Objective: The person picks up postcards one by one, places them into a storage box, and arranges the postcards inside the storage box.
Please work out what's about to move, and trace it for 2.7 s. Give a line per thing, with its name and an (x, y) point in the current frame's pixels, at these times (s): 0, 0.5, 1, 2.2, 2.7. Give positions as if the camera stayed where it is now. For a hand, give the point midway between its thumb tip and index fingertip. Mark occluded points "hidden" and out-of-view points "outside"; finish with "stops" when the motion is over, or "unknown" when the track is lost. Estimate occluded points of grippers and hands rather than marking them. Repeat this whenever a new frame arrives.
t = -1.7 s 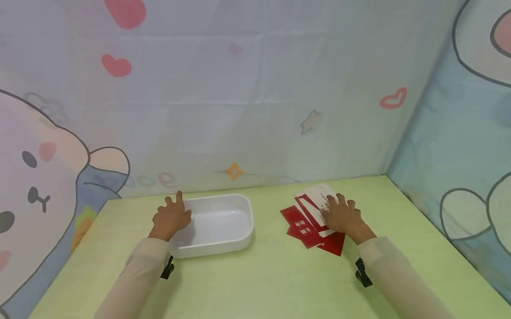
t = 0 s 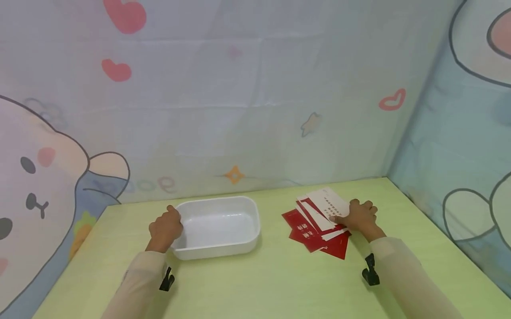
white plastic storage box: (216, 228) (223, 226) (229, 225) (236, 220) (237, 219)
white postcard with lettering: (329, 206) (330, 202) (324, 200) (310, 191) (295, 185)
left hand: (186, 211) (194, 211) (199, 211) (207, 208) (209, 208)
right hand: (344, 210) (344, 206) (340, 200) (329, 187) (317, 182)

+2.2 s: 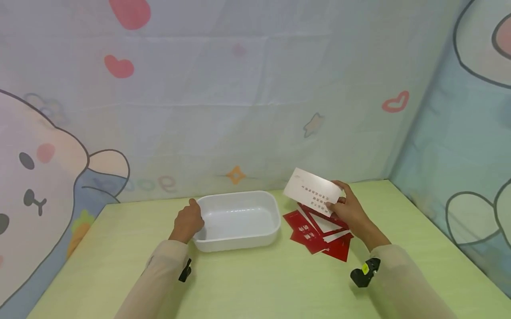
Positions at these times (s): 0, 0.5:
white postcard with lettering: (312, 191) (298, 185)
right hand: (331, 189) (318, 184)

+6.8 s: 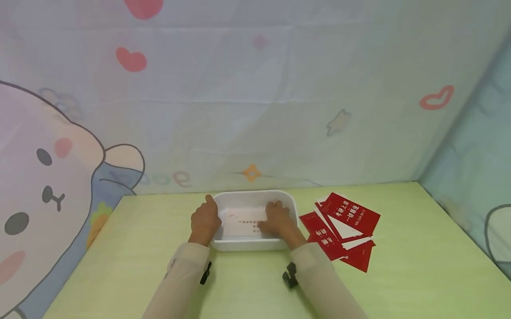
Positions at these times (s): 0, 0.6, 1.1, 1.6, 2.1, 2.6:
right hand: (271, 214) (272, 214) (272, 213) (273, 202) (274, 198) (287, 188)

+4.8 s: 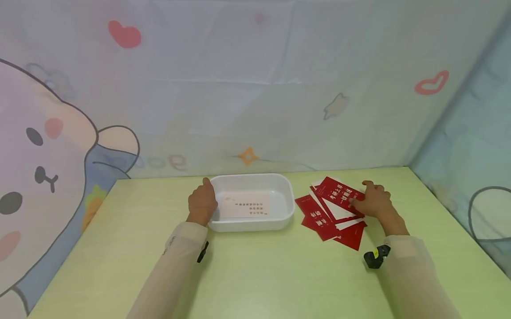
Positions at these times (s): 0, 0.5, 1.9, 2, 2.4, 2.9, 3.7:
red postcard with white lettering: (343, 197) (343, 196) (344, 196) (344, 196) (344, 194) (342, 191) (335, 183)

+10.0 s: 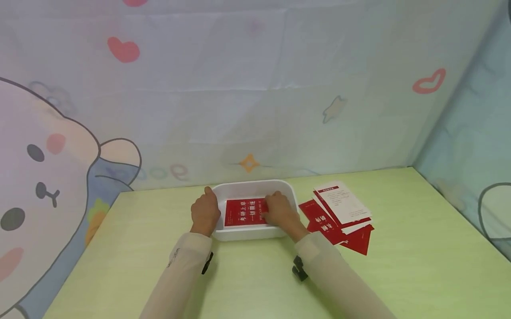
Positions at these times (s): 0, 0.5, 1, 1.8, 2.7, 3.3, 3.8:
right hand: (270, 207) (271, 208) (271, 210) (271, 209) (272, 210) (271, 196) (275, 190)

